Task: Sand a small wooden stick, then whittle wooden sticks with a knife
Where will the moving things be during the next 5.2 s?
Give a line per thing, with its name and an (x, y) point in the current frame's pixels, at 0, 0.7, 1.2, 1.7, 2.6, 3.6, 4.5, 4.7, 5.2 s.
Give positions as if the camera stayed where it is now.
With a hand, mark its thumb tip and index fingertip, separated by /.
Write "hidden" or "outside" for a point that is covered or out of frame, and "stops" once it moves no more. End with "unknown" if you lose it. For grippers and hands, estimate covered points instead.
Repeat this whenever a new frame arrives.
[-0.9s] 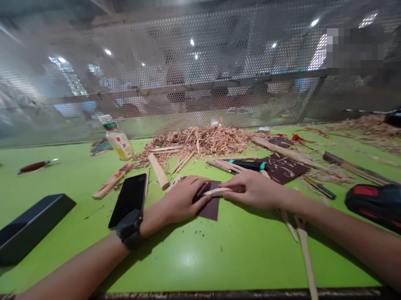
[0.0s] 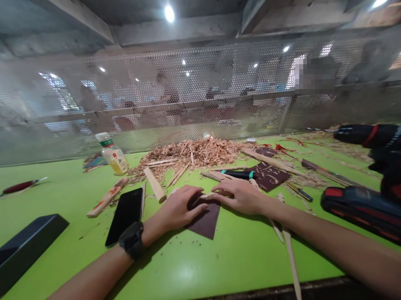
small wooden stick: (212, 197) (221, 200) (217, 219) (218, 200) (197, 156) (185, 178) (186, 174) stops
dark square sandpaper sheet: (206, 220) (220, 219) (215, 218) (213, 216) (205, 212) stops
pointed pale wooden stick: hidden hidden hidden hidden hidden hidden (227, 168) (229, 161) (209, 180)
left hand: (210, 207)/(206, 195) (225, 233)/(206, 185) (224, 234)/(206, 195) (219, 233)/(199, 191) (189, 162)/(186, 161) (181, 186)/(179, 192) (192, 197)/(196, 194) (193, 196)/(195, 190) (188, 182)/(190, 181)
right hand: (213, 200)/(212, 195) (221, 202)/(216, 197) (224, 210)/(217, 206) (219, 199)/(212, 197) (200, 159)/(202, 152) (222, 174)/(222, 176) (233, 169)/(239, 174) (233, 159)/(236, 162) (216, 183)/(216, 181)

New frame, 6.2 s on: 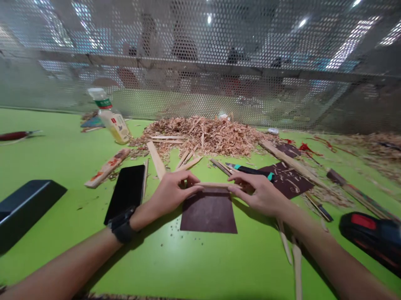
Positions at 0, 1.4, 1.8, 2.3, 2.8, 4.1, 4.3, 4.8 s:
pointed pale wooden stick: (214, 186) (211, 175) (213, 178) (207, 184) (207, 171) (201, 170) (201, 169) (201, 175)
black and teal utility knife: (252, 172) (252, 172) (252, 172) (252, 172) (248, 170) (223, 196) (222, 195) (225, 200)
left hand: (203, 185)/(197, 186) (203, 183)/(201, 174) (200, 182)/(196, 181) (201, 192)/(196, 194) (200, 179)/(198, 188) (201, 181)/(198, 190) (202, 182)/(197, 194) (212, 198)/(204, 191)
right hand: (228, 188)/(226, 185) (225, 180)/(223, 177) (226, 181)/(228, 177) (250, 169)/(249, 167) (243, 165)/(245, 164) (212, 194)/(213, 185) (212, 194)/(215, 188) (217, 196)/(214, 185)

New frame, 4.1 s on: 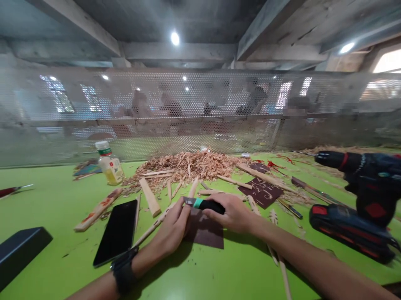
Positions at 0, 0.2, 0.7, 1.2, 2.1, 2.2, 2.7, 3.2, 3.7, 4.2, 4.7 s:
pointed pale wooden stick: (191, 194) (191, 194) (192, 199) (194, 202) (193, 203) (199, 203) (192, 200) (194, 202) (191, 201) (193, 203) (196, 205)
black and teal utility knife: (206, 205) (206, 206) (210, 208) (223, 187) (217, 192) (231, 178) (210, 206) (213, 204) (218, 194) (212, 208) (223, 183)
left hand: (191, 202)/(190, 213) (192, 203)/(189, 216) (203, 217)/(196, 213) (203, 216)/(194, 221) (201, 205)/(197, 217) (203, 209)/(197, 221) (202, 207)/(197, 215) (201, 207)/(197, 217) (199, 204)/(195, 214) (202, 209)/(196, 216) (199, 207)/(203, 218)
right hand: (202, 213)/(204, 207) (202, 214)/(206, 211) (207, 215)/(205, 207) (218, 191)/(218, 186) (215, 194)/(214, 188) (223, 183)/(225, 178) (207, 213)/(203, 206) (210, 210)/(204, 199) (213, 198)/(211, 193) (208, 215)/(204, 208) (220, 187)/(220, 184)

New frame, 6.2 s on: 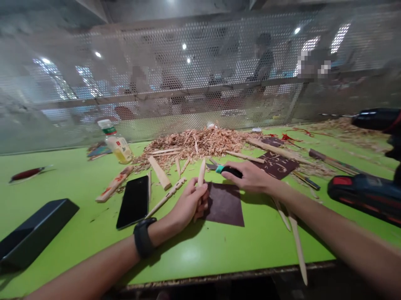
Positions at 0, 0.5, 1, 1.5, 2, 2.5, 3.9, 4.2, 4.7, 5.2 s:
black and teal utility knife: (226, 170) (221, 182) (231, 161) (224, 179) (224, 180) (226, 169) (221, 180) (222, 182) (220, 178) (218, 176)
left hand: (212, 183)/(202, 188) (215, 185)/(205, 191) (216, 189)/(207, 195) (212, 185)/(203, 189) (215, 190)/(207, 192) (209, 180)/(208, 189) (202, 179)/(204, 194) (205, 178)/(202, 199) (204, 178)/(201, 193) (206, 175)/(201, 190)
right hand: (220, 174)/(218, 173) (217, 186)/(215, 185) (227, 167)/(227, 166) (218, 182)/(217, 182) (218, 186)/(216, 181) (221, 173)/(218, 170) (215, 182)/(215, 183) (217, 186)/(216, 184) (216, 182)/(215, 177) (212, 181)/(209, 171)

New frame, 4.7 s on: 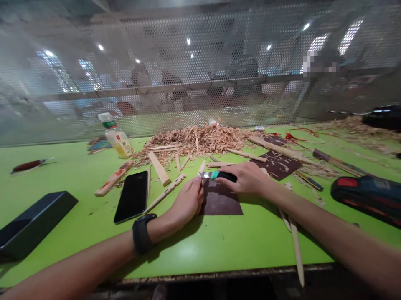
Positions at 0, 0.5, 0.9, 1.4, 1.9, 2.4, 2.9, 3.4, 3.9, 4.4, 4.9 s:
black and teal utility knife: (221, 176) (218, 174) (245, 143) (214, 180) (217, 177) (242, 147) (216, 179) (220, 177) (220, 173) (242, 154) (222, 180)
left hand: (204, 176)/(200, 190) (206, 172)/(201, 187) (208, 179)/(202, 194) (204, 172)/(197, 195) (208, 183)/(198, 188) (209, 181)/(200, 199) (207, 178)/(200, 186) (209, 181)/(205, 192) (203, 180)/(203, 191) (209, 187)/(204, 197) (208, 181)/(200, 191)
right hand: (216, 180)/(215, 175) (212, 178)/(209, 168) (239, 144)/(239, 145) (211, 183)/(213, 184) (213, 180)/(213, 173) (235, 150)/(237, 149) (211, 182)/(217, 184) (213, 182)/(223, 179) (214, 177)/(223, 176) (234, 155)/(240, 162) (215, 183)/(222, 186)

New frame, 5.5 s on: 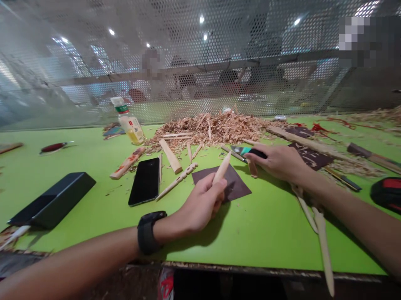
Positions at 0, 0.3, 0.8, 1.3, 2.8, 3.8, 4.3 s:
pointed pale wooden stick: (221, 170) (215, 164) stops
black and teal utility knife: (251, 152) (248, 157) (236, 173) (235, 167) (262, 142) (236, 160) (241, 164)
left hand: (230, 178)/(219, 189) (225, 170)/(216, 184) (226, 176)/(217, 182) (218, 173)/(215, 178) (230, 181)/(218, 186) (221, 177)/(220, 186) (227, 172)/(224, 177)
right hand: (244, 155)/(249, 160) (243, 160)/(247, 169) (230, 177)/(231, 179) (228, 168)/(236, 168) (255, 142)/(257, 149) (237, 158)/(241, 161) (233, 167)/(239, 173)

